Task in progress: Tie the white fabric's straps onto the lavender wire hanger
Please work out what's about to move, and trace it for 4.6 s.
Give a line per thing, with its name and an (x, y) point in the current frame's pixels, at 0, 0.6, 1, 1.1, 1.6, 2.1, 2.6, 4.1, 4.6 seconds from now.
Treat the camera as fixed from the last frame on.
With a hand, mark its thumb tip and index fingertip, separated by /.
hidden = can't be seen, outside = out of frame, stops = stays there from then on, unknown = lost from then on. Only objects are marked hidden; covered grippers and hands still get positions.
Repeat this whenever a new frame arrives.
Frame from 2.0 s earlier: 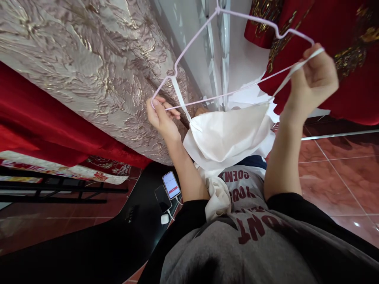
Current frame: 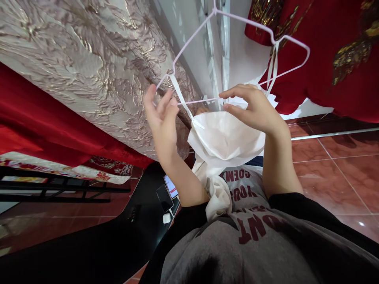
lavender wire hanger: (225, 63) (225, 63) (218, 62) (218, 62) (217, 62) (219, 61) (218, 61) (227, 62) (222, 61)
white fabric garment with straps: (225, 144) (220, 140) (222, 144) (223, 143) (225, 144) (223, 142) (234, 142) (226, 143) (228, 143)
left hand: (175, 97)/(158, 86) (146, 96)/(128, 89) (165, 96)/(172, 99) (165, 94)/(171, 101) (165, 91)/(168, 103) (163, 94)/(170, 103) (162, 95)/(168, 103) (159, 73)/(166, 78) (162, 93)/(164, 92)
right hand: (224, 108)/(218, 101) (226, 104)/(222, 101) (222, 107)/(216, 100) (250, 84)/(250, 71) (261, 79)/(263, 78) (273, 41)/(266, 29) unknown

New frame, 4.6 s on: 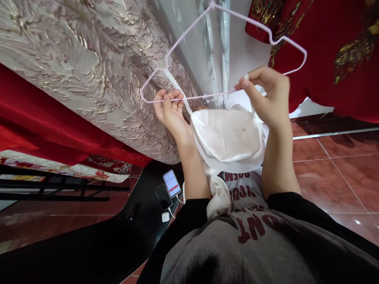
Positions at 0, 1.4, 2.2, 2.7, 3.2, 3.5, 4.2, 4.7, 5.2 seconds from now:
lavender wire hanger: (221, 58) (216, 58) (218, 60) (220, 61) (214, 60) (216, 61) (217, 59) (216, 59) (222, 59)
white fabric garment with straps: (227, 142) (225, 142) (225, 138) (218, 141) (225, 142) (223, 143) (221, 140) (225, 142) (222, 141)
left hand: (160, 91)/(162, 90) (160, 94)/(160, 92) (146, 74)/(159, 69) (145, 100)/(146, 89) (154, 94)/(161, 90) (160, 90)/(164, 95) (160, 93)/(166, 98) (163, 92)/(166, 100) (147, 114)/(151, 107)
right hand: (240, 80)/(243, 86) (239, 76)/(236, 76) (221, 102)/(215, 101) (220, 104)/(214, 100) (264, 80)/(266, 68) (264, 66)/(258, 68) (277, 29)/(279, 14) (275, 70)/(270, 61) (250, 78)/(243, 74)

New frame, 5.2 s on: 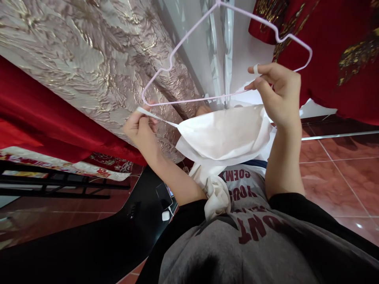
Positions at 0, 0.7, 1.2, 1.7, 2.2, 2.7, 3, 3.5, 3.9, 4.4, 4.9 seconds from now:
left hand: (149, 113)/(154, 106) (157, 68)/(164, 78) (145, 95)/(157, 98) (145, 96)/(158, 101) (148, 94)/(162, 102) (149, 97)/(161, 102) (152, 91)/(163, 102) (151, 90)/(164, 101) (149, 86)/(164, 103) (148, 90)/(161, 102) (151, 94)/(162, 103)
right hand: (253, 78)/(246, 74) (250, 78)/(247, 78) (262, 76)/(259, 72) (291, 66)/(301, 52) (265, 80)/(266, 57) (273, 79)/(280, 49) (282, 76)/(288, 50) (269, 81)/(279, 45) (267, 78)/(286, 34) (257, 79)/(263, 45) (282, 68)/(305, 47)

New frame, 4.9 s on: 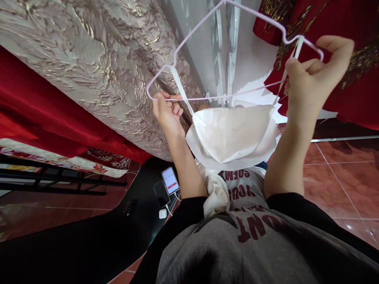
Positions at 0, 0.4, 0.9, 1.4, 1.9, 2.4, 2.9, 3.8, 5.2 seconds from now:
lavender wire hanger: (232, 57) (233, 56) (232, 57) (229, 57) (228, 57) (213, 57) (221, 57) (220, 57) (226, 56)
left hand: (152, 90)/(164, 99) (152, 93)/(165, 99) (150, 87)/(164, 97) (175, 88)/(179, 99) (135, 74)/(145, 57) (168, 88)/(178, 90) (179, 90)/(186, 96) (175, 87)/(181, 96) (178, 85)/(183, 97)
right hand: (286, 70)/(309, 50) (285, 56)/(289, 58) (291, 72)/(295, 50) (235, 101)/(232, 94) (237, 100)/(235, 95) (254, 83)/(261, 72) (264, 60)/(263, 62) unknown

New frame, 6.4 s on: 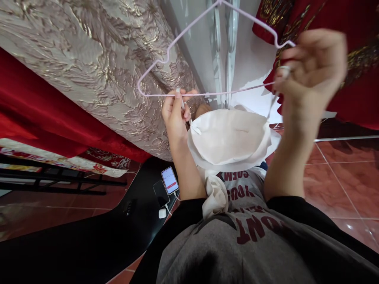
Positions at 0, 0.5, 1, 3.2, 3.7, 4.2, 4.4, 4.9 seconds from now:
lavender wire hanger: (221, 57) (225, 58) (229, 60) (223, 58) (225, 57) (222, 59) (224, 58) (229, 58)
left hand: (177, 88)/(183, 95) (158, 100)/(153, 90) (149, 74)/(145, 72) (157, 85)/(164, 92) (157, 85)/(165, 93) (156, 86)/(164, 93) (156, 85)/(164, 93) (155, 83)/(167, 93)
right hand: (275, 86)/(294, 46) (245, 89)/(238, 85) (243, 91)/(235, 89) unknown

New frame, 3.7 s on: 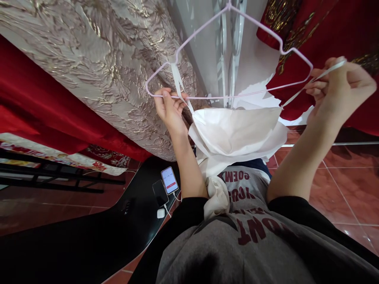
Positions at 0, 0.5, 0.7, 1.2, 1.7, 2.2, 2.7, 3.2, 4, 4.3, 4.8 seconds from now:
white fabric garment with straps: (235, 140) (235, 139) (235, 139) (231, 142) (226, 143) (228, 139) (224, 144) (228, 142) (233, 142) (225, 143) (226, 139)
left hand: (162, 84)/(169, 92) (161, 86)/(168, 92) (161, 85)/(168, 92) (161, 83)/(171, 92) (171, 86)/(183, 92) (147, 69)/(166, 57) (168, 86)/(178, 88) (173, 84)/(181, 94) (175, 87)/(183, 97) (171, 90)/(176, 92) (175, 76)/(164, 68)
right hand: (331, 60)/(321, 66) (310, 64)/(319, 51) (307, 61)/(309, 57) (283, 62)/(282, 46) (226, 102)/(223, 98) (230, 100)/(226, 100) (224, 103)/(221, 101) (271, 82)/(275, 68) unknown

